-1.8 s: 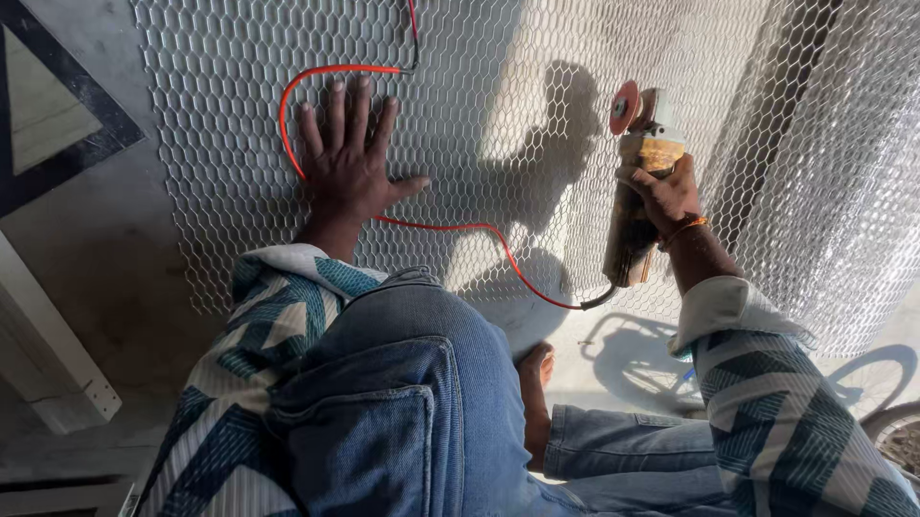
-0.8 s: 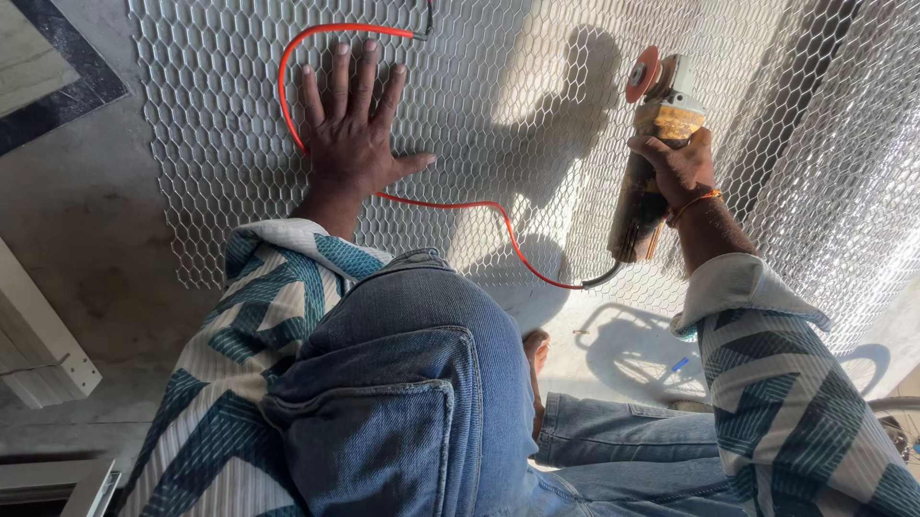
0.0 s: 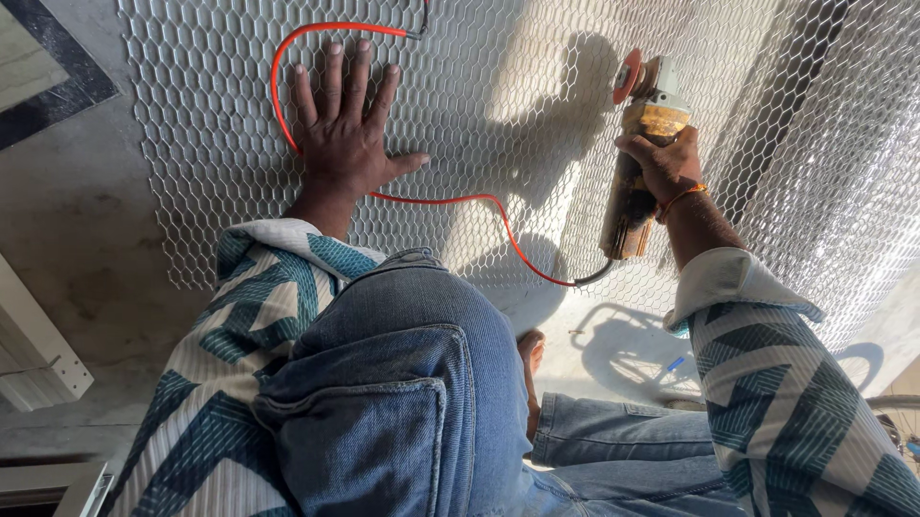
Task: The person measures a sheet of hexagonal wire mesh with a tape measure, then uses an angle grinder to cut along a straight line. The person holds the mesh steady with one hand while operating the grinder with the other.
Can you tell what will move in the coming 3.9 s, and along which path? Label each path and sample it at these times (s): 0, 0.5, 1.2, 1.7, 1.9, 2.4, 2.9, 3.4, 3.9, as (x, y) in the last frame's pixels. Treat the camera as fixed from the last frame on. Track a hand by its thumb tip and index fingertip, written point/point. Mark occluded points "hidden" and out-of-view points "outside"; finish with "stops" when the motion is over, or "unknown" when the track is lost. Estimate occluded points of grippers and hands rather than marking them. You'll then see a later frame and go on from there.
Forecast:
yellow angle grinder with red cord: (644, 155) (641, 160) (647, 162) (652, 150) (653, 150) (657, 144) (663, 135) (664, 127) (662, 124)
right hand: (617, 140)/(665, 128) (614, 146)/(662, 134) (620, 150)/(668, 133) (624, 139)/(674, 122) (627, 139)/(674, 123) (631, 131)/(677, 116) (639, 122)/(674, 111) (636, 113)/(684, 103) (633, 109)/(682, 97)

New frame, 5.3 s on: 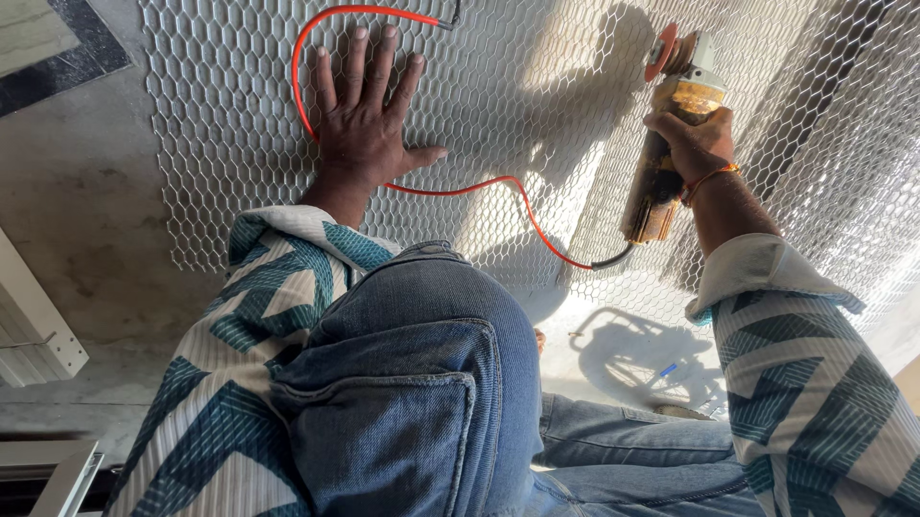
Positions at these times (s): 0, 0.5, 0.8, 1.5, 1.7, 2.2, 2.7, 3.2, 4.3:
yellow angle grinder with red cord: (674, 134) (672, 140) (680, 136) (708, 115) (710, 110) (708, 102) (702, 101) (697, 102) (702, 238)
left hand: (469, 148)/(435, 23) (466, 148)/(434, 28) (467, 149)/(434, 30) (468, 151)/(435, 34) (469, 151)/(437, 31) (474, 151)/(442, 30) (474, 152)/(442, 35) (471, 150)/(443, 31) (468, 157)/(436, 48)
right hand: (646, 118)/(696, 106) (644, 128)/(699, 116) (649, 122)/(704, 110) (684, 98)/(721, 83) (680, 89)/(720, 71) (682, 85)/(730, 70) (674, 82)/(725, 72) (667, 88)/(722, 75) (731, 227)/(700, 197)

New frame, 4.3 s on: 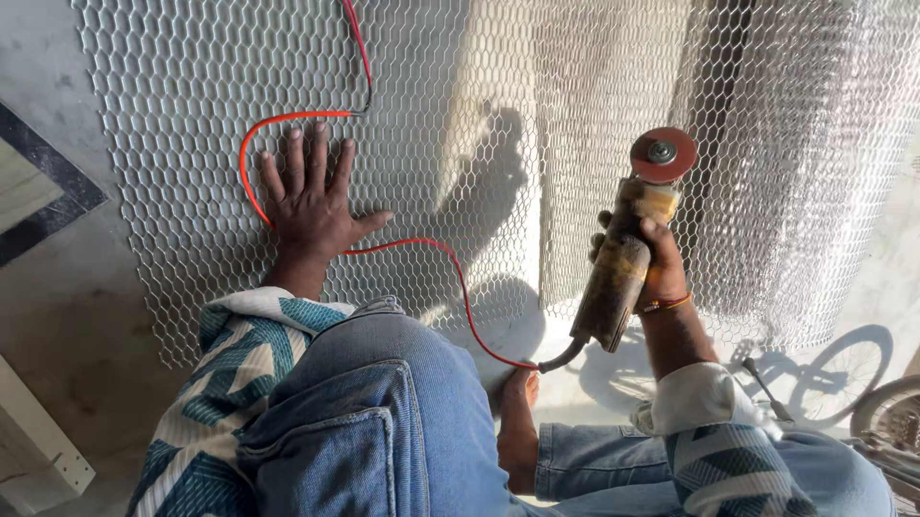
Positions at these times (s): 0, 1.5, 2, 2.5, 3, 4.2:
yellow angle grinder with red cord: (632, 238) (619, 113) (631, 97) (615, 92) (611, 89) (606, 87)
left hand: (399, 211)/(352, 128) (424, 173)/(374, 106) (380, 164)/(323, 88) stops
right hand: (650, 223)/(622, 203) (575, 158)/(596, 125) (593, 135)/(626, 101) (582, 134)/(619, 101) (580, 133)/(620, 103) (570, 129)/(614, 102)

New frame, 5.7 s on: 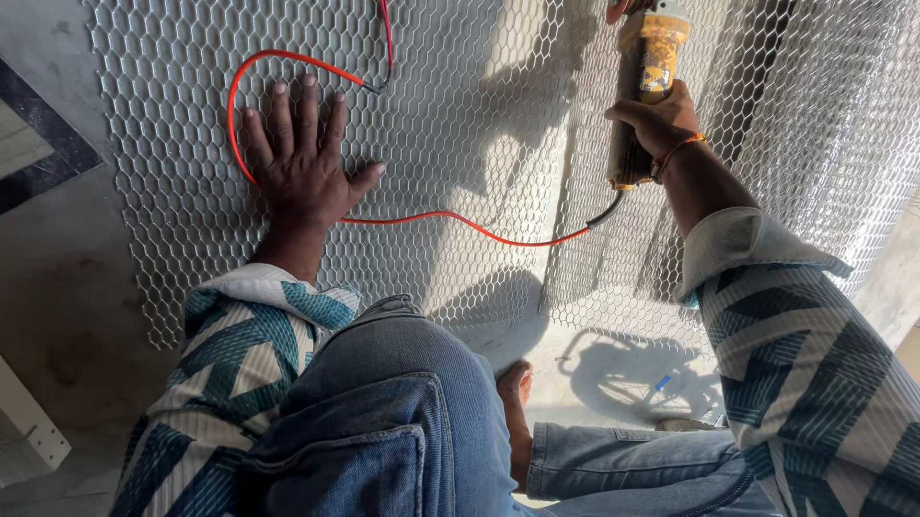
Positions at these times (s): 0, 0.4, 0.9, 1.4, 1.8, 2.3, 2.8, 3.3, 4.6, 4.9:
yellow angle grinder with red cord: (645, 75) (640, 68) (641, 64) (637, 68) (634, 75) (651, 61) (653, 40) (647, 32) (643, 47) (662, 35)
right hand: (603, 110)/(646, 85) (598, 104)/(641, 79) (592, 99)/(643, 75) (592, 106)/(642, 79) (592, 114)/(642, 87) (607, 99)/(652, 72) (604, 72)/(650, 47) (594, 65)/(648, 36) (598, 87)/(652, 56) (612, 70)/(661, 44)

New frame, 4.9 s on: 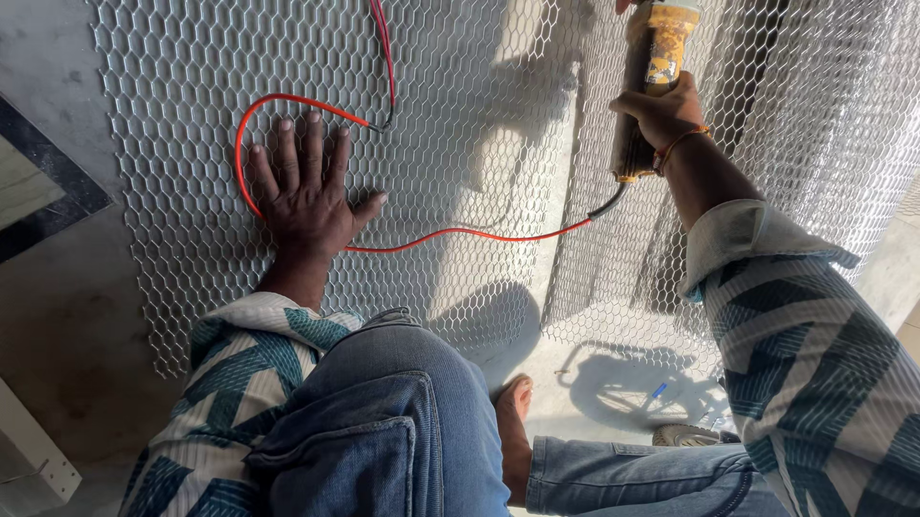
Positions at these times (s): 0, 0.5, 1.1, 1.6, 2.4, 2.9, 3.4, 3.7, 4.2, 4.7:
yellow angle grinder with red cord: (653, 68) (649, 41) (640, 36) (637, 36) (639, 48) (658, 22) (649, 3) stops
left hand: (408, 179)/(356, 88) (401, 185)/(351, 103) (400, 180)/(350, 95) (397, 184)/(349, 101) (398, 183)/(350, 100) (396, 185)/(349, 104) (397, 183)/(348, 103) (391, 187)/(345, 108) (395, 181)/(348, 101) (397, 176)/(348, 91)
right hand: (605, 100)/(652, 75) (599, 69)/(647, 45) (594, 67)/(648, 40) (587, 64)/(643, 33) (593, 83)/(651, 47) (607, 50)/(657, 27) (596, 33)/(649, 6) (591, 30)/(649, 3) (592, 30)/outside (592, 41)/(657, 4)

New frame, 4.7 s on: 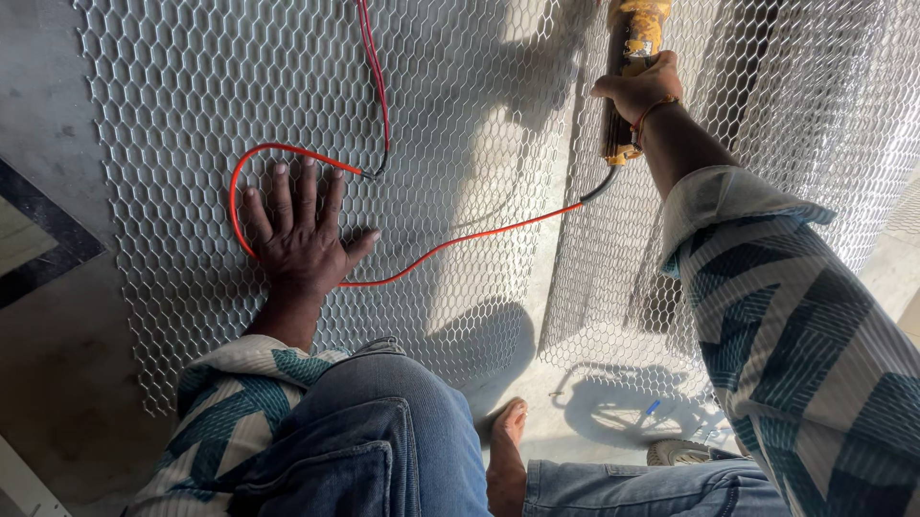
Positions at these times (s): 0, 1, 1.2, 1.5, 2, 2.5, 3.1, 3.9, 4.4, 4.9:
yellow angle grinder with red cord: (634, 55) (668, 193) (631, 288) (643, 312) (683, 294) (701, 142) (678, 38) (665, 46) (660, 53) (649, 55)
left hand: (396, 221)/(346, 138) (384, 230)/(339, 158) (382, 232)/(336, 158) (382, 225)/(330, 155) (422, 119)/(351, 19) (426, 106)/(359, 11) (404, 117)/(347, 45) (402, 112)/(351, 40) (419, 95)/(365, 16) (420, 95)/(366, 15)
right hand: (584, 86)/(646, 51) (638, 230)/(634, 204) (606, 324)/(602, 291) (616, 354)/(614, 316) (649, 345)/(635, 298) (649, 190)/(685, 150) (619, 41)/(675, 0) (615, 52)/(667, 14) (624, 53)/(654, 12) (616, 77)/(642, 40)

